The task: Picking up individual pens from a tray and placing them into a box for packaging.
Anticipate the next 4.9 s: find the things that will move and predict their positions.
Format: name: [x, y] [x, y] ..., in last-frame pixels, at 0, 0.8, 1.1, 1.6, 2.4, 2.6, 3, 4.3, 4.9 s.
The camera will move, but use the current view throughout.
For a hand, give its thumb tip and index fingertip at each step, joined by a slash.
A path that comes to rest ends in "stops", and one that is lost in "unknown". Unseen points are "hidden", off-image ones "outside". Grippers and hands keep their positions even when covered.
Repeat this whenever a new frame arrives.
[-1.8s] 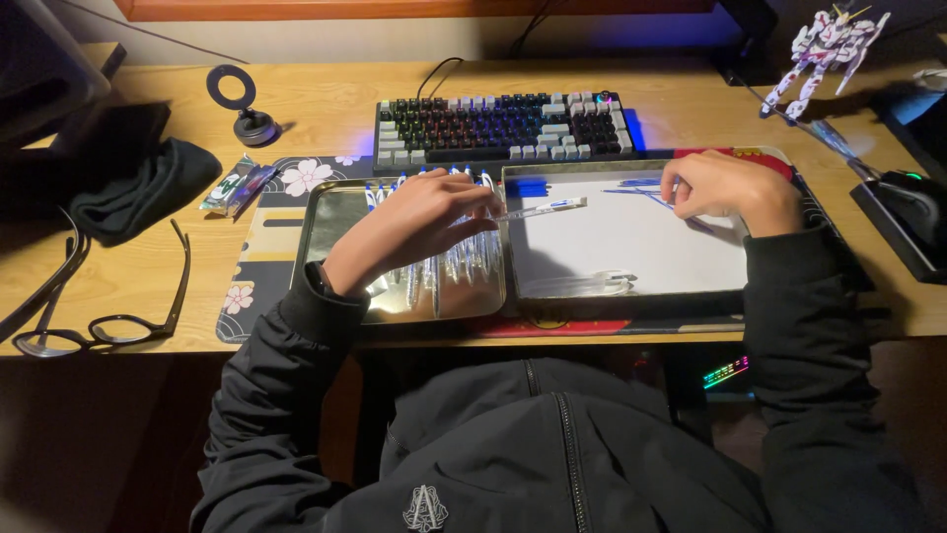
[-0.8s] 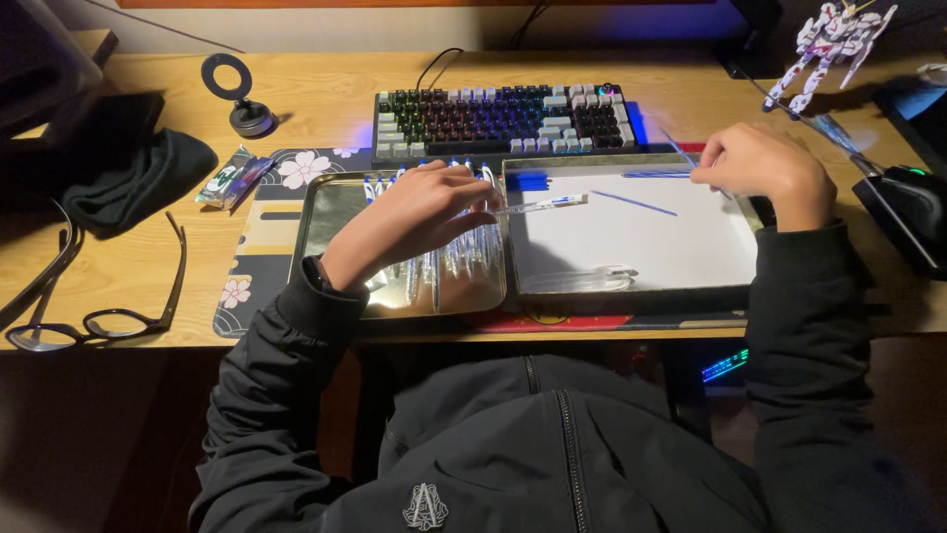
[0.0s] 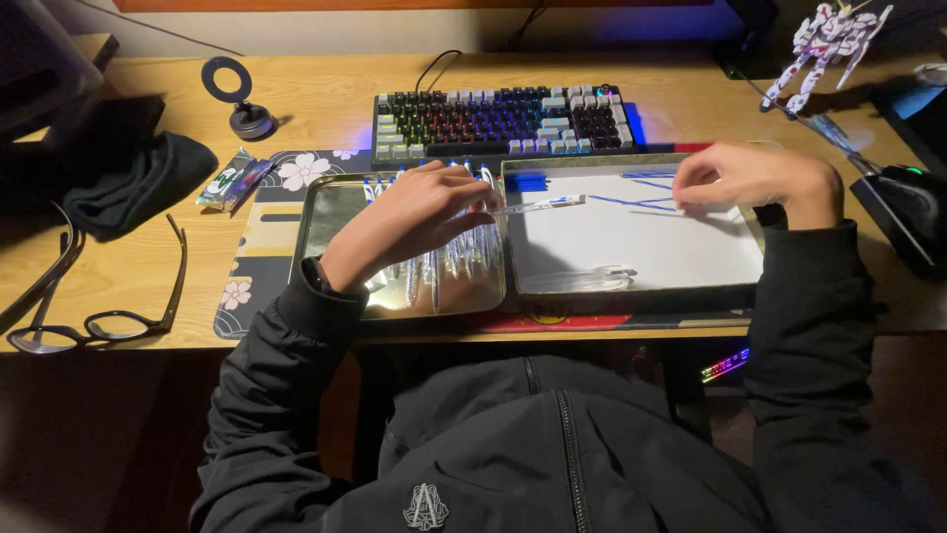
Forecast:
clear pen barrel with white clip: [537, 206] [536, 208] [535, 208] [533, 210] [533, 213] [533, 212] [532, 212] [531, 210] [522, 171]
thin blue ink refill: [666, 200] [649, 183] [629, 212] [639, 211] [629, 207] [635, 202] [632, 204] [664, 183] [624, 146]
thin blue ink refill: [633, 203] [633, 203] [626, 202] [627, 191] [629, 183] [629, 180] [628, 179] hidden hidden
right hand: [678, 201]/[681, 212] [662, 181]/[655, 187] [641, 208]/[639, 219] [648, 207]/[652, 216] [638, 203]/[643, 210] [649, 195]/[653, 205] [649, 198]/[648, 209] [672, 176]/[669, 182] [643, 149]/[642, 142]

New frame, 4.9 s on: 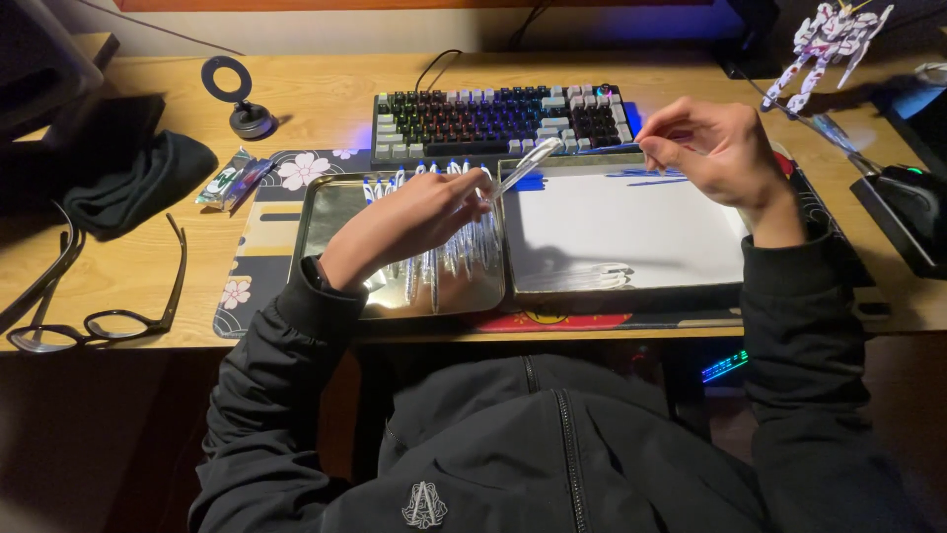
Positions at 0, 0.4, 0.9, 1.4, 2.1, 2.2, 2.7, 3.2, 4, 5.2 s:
clear pen barrel with white clip: [522, 170] [461, 130] [458, 128] [506, 119] [540, 156] [541, 159] [544, 169] [546, 174] [556, 186] [508, 159]
thin blue ink refill: [624, 145] [633, 133] [647, 132] [648, 135] [652, 117] [653, 117] [639, 135] [648, 129] [608, 164] hidden
left hand: [484, 209]/[485, 199] [484, 195]/[497, 190] [485, 198]/[499, 193] [493, 204]/[501, 181] [498, 218]/[511, 196] [498, 220]/[511, 198] [497, 223]/[510, 201] [496, 226]/[512, 208] [491, 231]/[509, 219] [474, 204]/[480, 199]
right hand: [643, 148]/[642, 141] [651, 135]/[647, 132] [663, 130]/[669, 122] [662, 134]/[667, 127] [679, 114]/[676, 116] [677, 113]/[674, 114] [666, 132]/[663, 125] [678, 120]/[674, 121] [625, 150]/[622, 152] [536, 243]/[523, 197]

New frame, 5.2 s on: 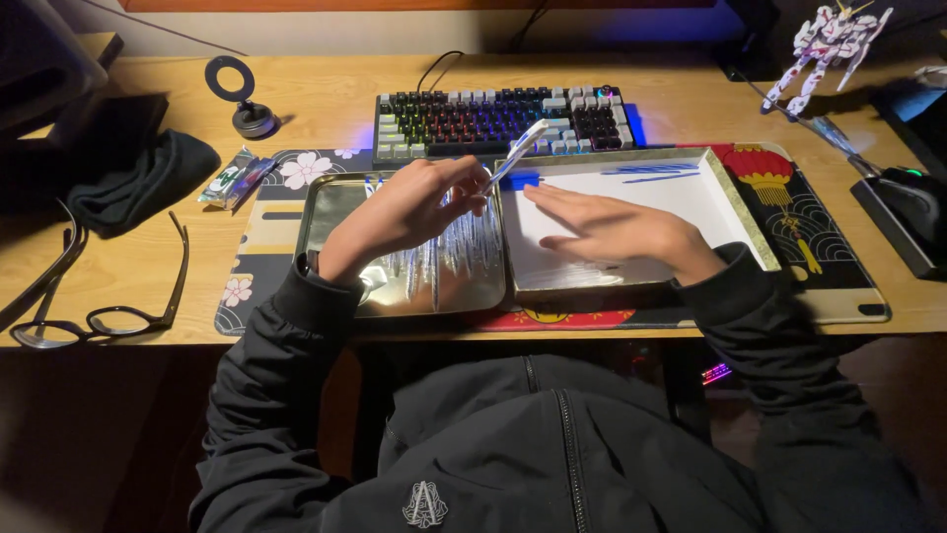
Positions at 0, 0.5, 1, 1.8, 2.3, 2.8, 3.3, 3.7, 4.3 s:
clear pen barrel with white clip: [512, 158] [515, 158] [515, 161] [516, 181] [518, 180] [519, 182] [520, 186] [527, 195] [522, 199]
short blue pen clicker: hidden hidden [555, 211] [560, 175] [575, 153] [573, 159] [572, 163] [579, 179] [581, 186]
left hand: [478, 203]/[484, 198] [477, 202]/[485, 195] [476, 202]/[487, 193] [467, 211]/[472, 207] [469, 212]/[477, 208] [472, 216]/[480, 207] [472, 217]/[478, 207] [477, 221]/[487, 217] [480, 218]/[480, 217]
right hand: [539, 242]/[527, 196] [555, 226]/[546, 185] [563, 218]/[562, 206] [574, 175]/[566, 166] [591, 150]/[585, 142] [583, 158]/[580, 150] [584, 160]/[578, 150] [584, 185]/[571, 173] [583, 199]/[560, 187]

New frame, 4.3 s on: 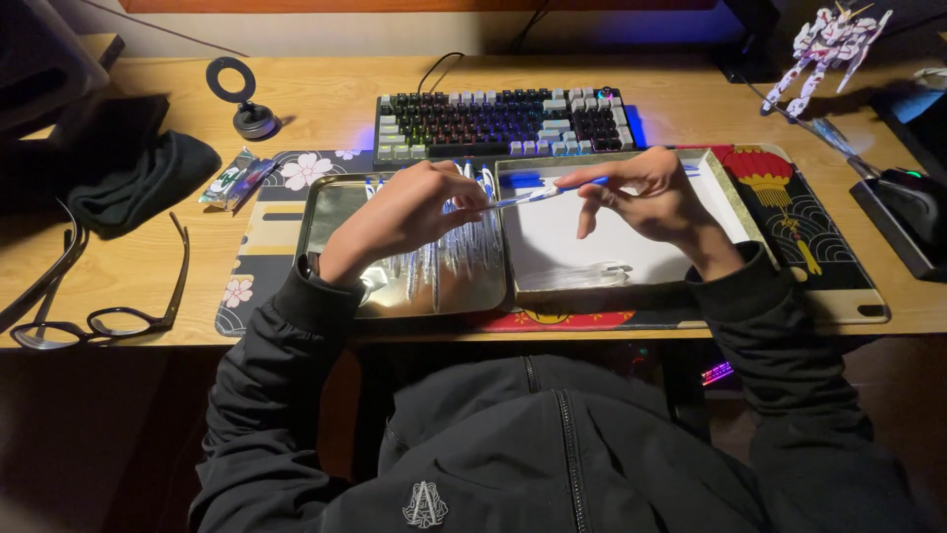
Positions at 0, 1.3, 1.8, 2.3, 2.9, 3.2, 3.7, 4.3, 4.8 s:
short blue pen clicker: [580, 185] [567, 215] [577, 212] [584, 195] hidden hidden hidden hidden hidden
shallow white-lined cardboard box: [632, 227] [632, 227] [632, 227] [632, 227] [632, 227] [628, 225] [626, 225] [646, 201] [628, 225]
left hand: [479, 217]/[479, 217] [490, 216]/[487, 217] [492, 224]/[487, 229] [487, 222]/[495, 216] [450, 230]/[434, 152] [450, 215]/[438, 153] [453, 213]/[463, 162] stops
right hand: [581, 198]/[559, 186] [572, 219]/[538, 217] [549, 232]/[529, 215] [548, 234]/[522, 188] [577, 314]/[546, 267] [583, 309]/[548, 252] [565, 304]/[565, 286] [589, 249]/[584, 245] [572, 299]/[554, 284]

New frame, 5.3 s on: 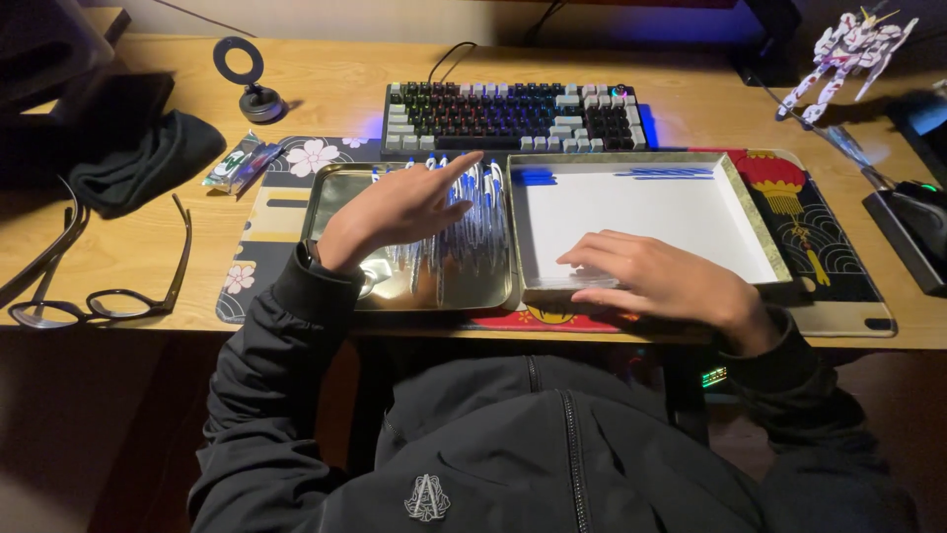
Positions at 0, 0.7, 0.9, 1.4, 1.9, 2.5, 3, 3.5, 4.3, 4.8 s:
left hand: [461, 205]/[477, 156] [493, 172]/[461, 191] [468, 167]/[449, 201] [439, 171]/[428, 206] [452, 161]/[433, 204] [461, 168]/[484, 184] [467, 190]/[466, 214] [480, 203]/[480, 221] [440, 167]/[449, 200] [527, 317]/[547, 319]
right hand: [575, 297]/[565, 272] [576, 185]/[608, 229] [595, 184]/[612, 221] [605, 189]/[622, 232] [558, 204]/[564, 215] [589, 194]/[577, 214] [581, 201]/[579, 232] [575, 179]/[560, 108] [614, 159]/[601, 198] [659, 285]/[641, 315]

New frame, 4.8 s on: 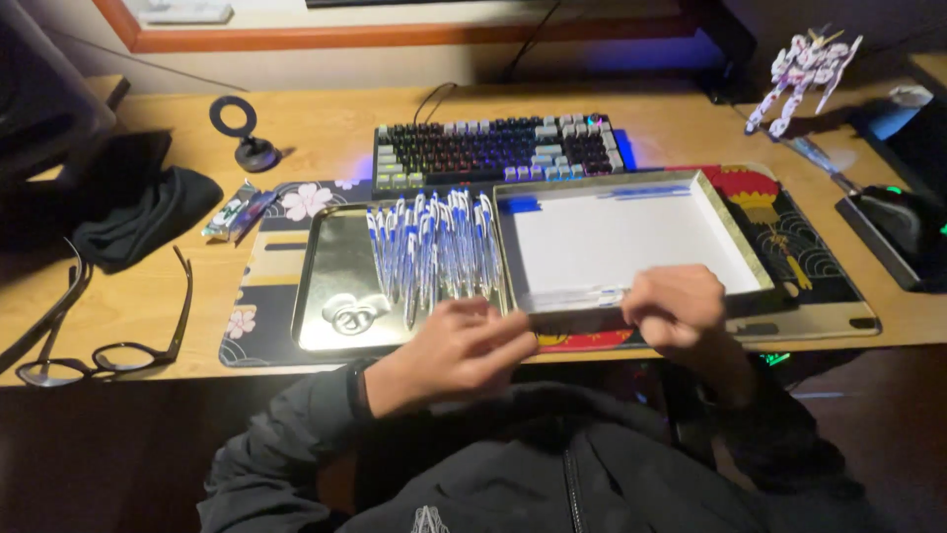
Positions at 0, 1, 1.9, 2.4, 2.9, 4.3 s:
left hand: [514, 341]/[534, 341] [427, 396]/[432, 385] [399, 414]/[401, 407] [386, 416]/[388, 414] [407, 384]/[413, 384] [454, 233]/[433, 255]
right hand: [641, 299]/[626, 329] [679, 428]/[718, 465] outside [723, 471]/[748, 482] [708, 453]/[729, 456] [513, 190]/[508, 192]

